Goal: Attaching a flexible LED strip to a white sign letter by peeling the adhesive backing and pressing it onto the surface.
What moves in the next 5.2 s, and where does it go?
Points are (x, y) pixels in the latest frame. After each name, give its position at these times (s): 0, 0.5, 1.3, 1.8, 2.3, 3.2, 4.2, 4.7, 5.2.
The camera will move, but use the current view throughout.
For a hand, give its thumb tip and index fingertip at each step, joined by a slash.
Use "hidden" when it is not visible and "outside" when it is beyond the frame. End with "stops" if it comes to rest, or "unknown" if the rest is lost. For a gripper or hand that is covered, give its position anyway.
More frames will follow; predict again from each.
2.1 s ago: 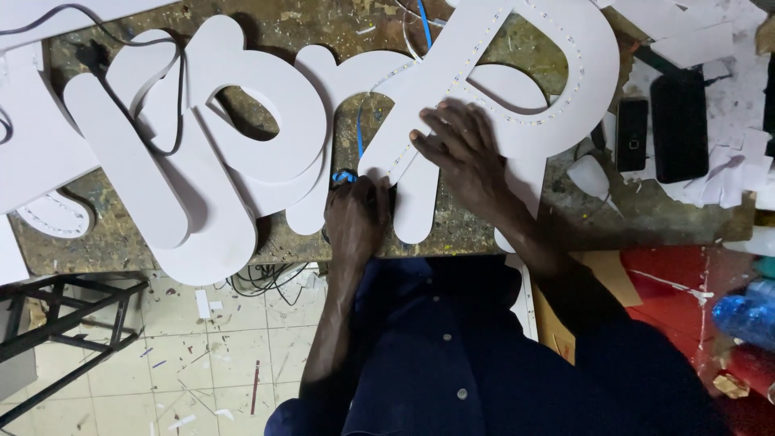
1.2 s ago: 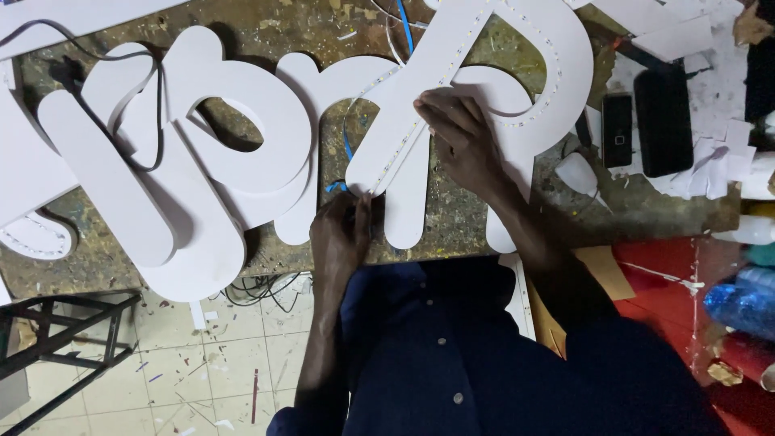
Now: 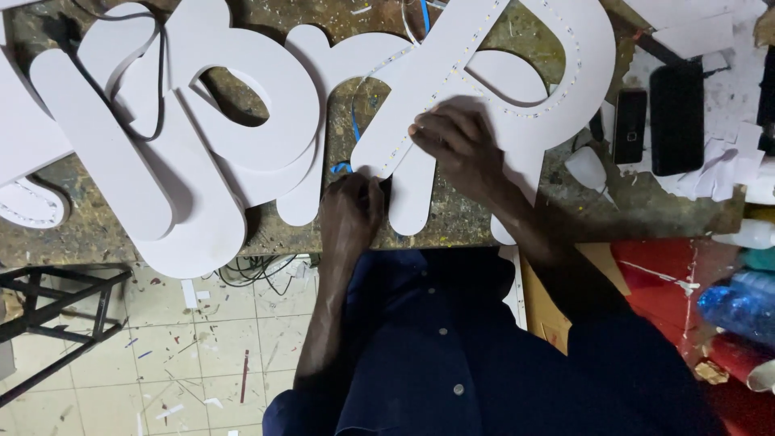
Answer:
white sign letter P: (443, 67) (440, 70) (441, 73) (449, 73) (457, 46) (452, 63) (445, 66) stops
flexible white LED strip: (406, 143) (404, 144) (412, 135) (420, 143) (465, 133) (460, 115) (455, 120) (455, 115) (454, 134)
curly blue adhesive backing: (343, 167) (343, 171) (367, 213) (361, 193) (390, 177) (357, 188) (340, 179) (339, 177) (346, 146)
left hand: (377, 179)/(370, 194) (372, 187)/(369, 193) (367, 186)/(360, 187) (381, 198)/(367, 174) (399, 193)/(402, 194) (451, 190)/(454, 181) (429, 187)/(430, 180) (430, 183)/(423, 174) (402, 191)/(409, 178)
right hand: (433, 137)/(411, 138) (416, 154)/(385, 173) (402, 170)/(380, 179) (465, 151)/(470, 102) (508, 99)/(499, 47) (463, 139)/(450, 136) (446, 190)/(446, 187) (448, 184)/(446, 176) (451, 191)/(445, 192)

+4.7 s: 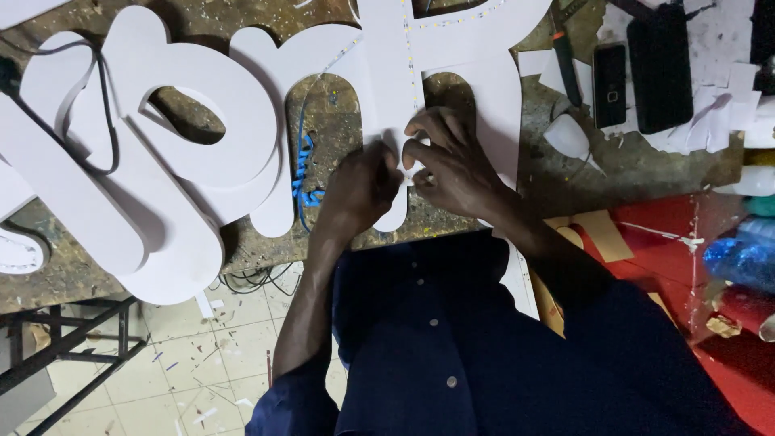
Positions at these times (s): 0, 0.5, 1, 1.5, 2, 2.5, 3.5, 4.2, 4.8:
flexible white LED strip: (414, 103) (414, 125) (415, 120) (417, 117) (413, 122) (405, 120) (393, 121) stops
curly blue adhesive backing: (305, 184) (303, 153) (298, 153) (299, 148) (341, 146) (264, 42) (277, 48) stops
left hand: (399, 177)/(392, 169) (368, 191)/(374, 176) (386, 172)/(386, 172) (387, 162)/(377, 165) (370, 98)/(381, 104) (355, 117)/(344, 109) (399, 130)/(385, 129) (385, 71)/(370, 72) (385, 76)/(371, 78)
right hand: (419, 175)/(414, 168) (420, 184)/(414, 185) (422, 180)/(405, 183) (421, 183)/(401, 181) (416, 180)/(402, 184) (422, 182)/(399, 181) (413, 198)/(387, 180) (405, 191)/(395, 182) (429, 192)/(395, 188)

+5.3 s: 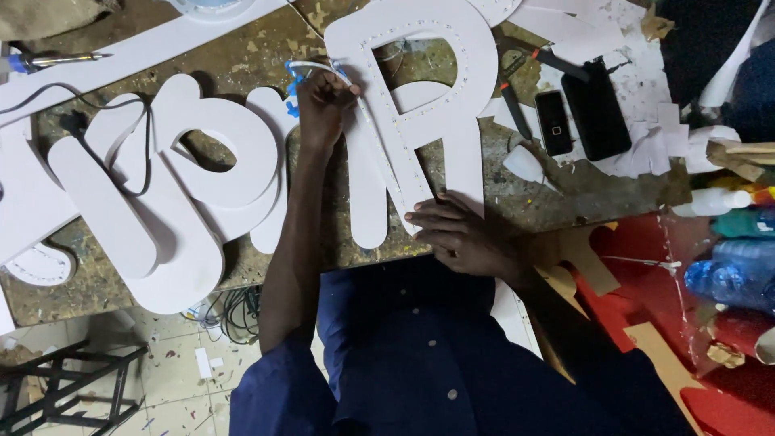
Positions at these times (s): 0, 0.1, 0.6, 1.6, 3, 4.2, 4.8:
white sign letter P: (385, 127) (383, 129) (381, 120) (382, 122) (375, 121) (386, 143) (428, 153)
flexible white LED strip: (381, 157) (380, 153) (373, 127) (365, 122) (364, 120) (357, 150) (382, 163)
curly blue adhesive backing: (294, 94) (295, 66) (313, 25) (307, 14) (325, 9) (265, 97) (271, 116)
left hand: (359, 88)/(342, 91) (353, 77)/(338, 83) (341, 45)/(323, 58) (306, 9)/(303, 24) (320, 34)/(327, 36) (284, 114)/(268, 124) (150, 133)/(144, 142)
right hand: (429, 244)/(412, 241) (412, 230)/(403, 225) (399, 202)/(386, 168) (396, 198)/(394, 183) (388, 186)/(390, 182) (428, 185)/(403, 167) (391, 183)/(383, 132)

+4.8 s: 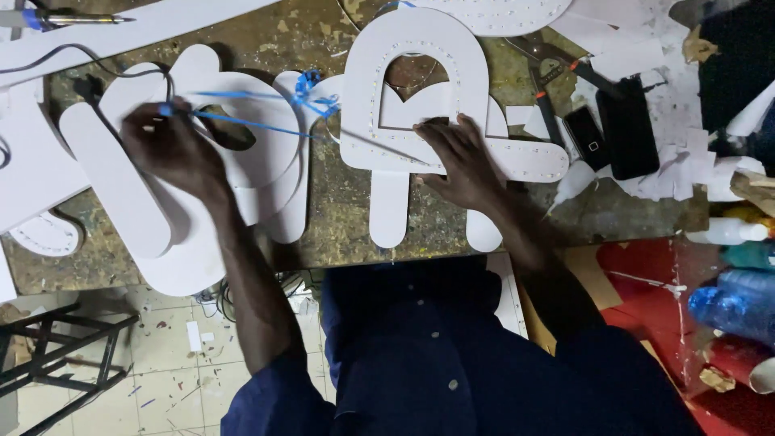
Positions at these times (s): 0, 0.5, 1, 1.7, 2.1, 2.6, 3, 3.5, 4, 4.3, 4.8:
flexible white LED strip: (412, 157) (422, 159) (418, 154) (415, 162) (423, 158) (436, 158) (431, 157) (425, 163) stops
curly blue adhesive backing: (303, 97) (289, 112) stops
left hand: (180, 104)/(173, 113) (407, 169)/(405, 141) (394, 160)/(392, 156) (374, 164)/(368, 169) (366, 158)/(345, 163) (374, 152)/(362, 161) (354, 154)/(343, 165) (360, 158)/(341, 172) stops
right hand: (417, 179)/(417, 126) (420, 177)/(425, 127) (427, 165)/(425, 142) (430, 177)/(428, 154) (472, 164)/(474, 131) (486, 173)/(495, 154) (488, 170)/(494, 159) (487, 168)/(490, 164) (488, 166)/(488, 172) (489, 166)/(491, 172) (488, 170)/(488, 160)

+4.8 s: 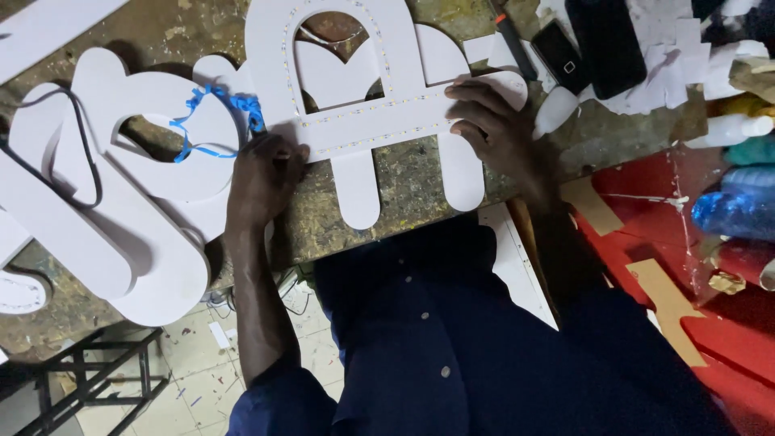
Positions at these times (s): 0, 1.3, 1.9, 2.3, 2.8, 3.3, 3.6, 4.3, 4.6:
white sign letter P: (409, 115) (416, 110) (414, 108) (411, 111) (417, 90) (389, 59) (388, 48) (389, 56) (389, 58)
flexible white LED strip: (381, 137) (389, 132) (365, 134) (336, 144) (360, 152) (368, 146) (365, 150) (357, 151) (350, 166)
small white glue bottle: (555, 111) outside outside stops
left hand: (304, 148)/(291, 166) (320, 148)/(312, 158) (315, 146)/(305, 151) (312, 148)/(291, 154) (317, 175)/(310, 174) (349, 179)/(342, 182) (350, 180)/(343, 182) (348, 177)/(342, 186) (327, 181)/(328, 177)
right hand: (449, 126)/(446, 116) outside (393, 138)/(382, 110) (363, 154)/(339, 138) (385, 143)/(356, 119) (391, 131)/(362, 126) (378, 148)/(363, 142) (371, 164)/(358, 171) (367, 169)/(356, 175)

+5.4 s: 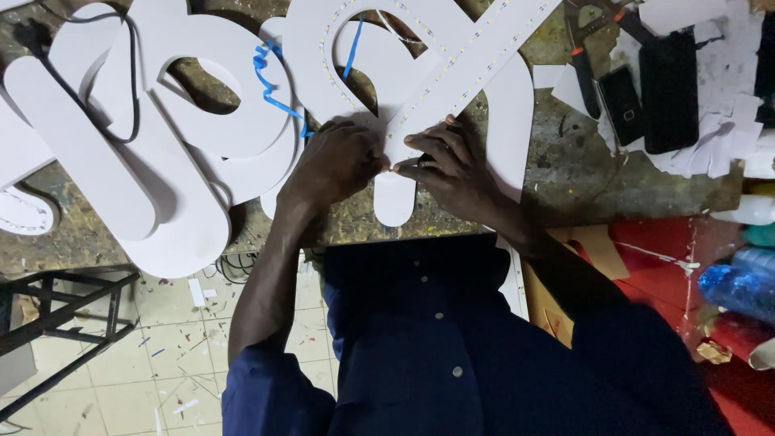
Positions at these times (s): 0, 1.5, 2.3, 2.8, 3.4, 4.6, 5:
white sign letter P: (463, 70) (473, 57) (490, 77) (494, 56) (490, 70) (495, 54) (486, 65)
flexible white LED strip: (391, 160) (360, 154) (363, 154) (408, 174) (421, 189) (399, 177) (385, 179)
curly blue adhesive backing: (271, 82) (291, 91) (267, 65) (242, 77) stops
left hand: (384, 164)/(373, 161) (313, 109)/(308, 107) outside (382, 162)/(377, 131) (424, 194)/(411, 182) (385, 171)/(377, 172) (375, 163)/(365, 168)
right hand: (413, 172)/(398, 171) (414, 175)/(388, 176) (445, 163)/(397, 170) (474, 161)/(430, 172) (451, 195)/(446, 189) (445, 198)/(423, 190) (413, 194)/(397, 181)

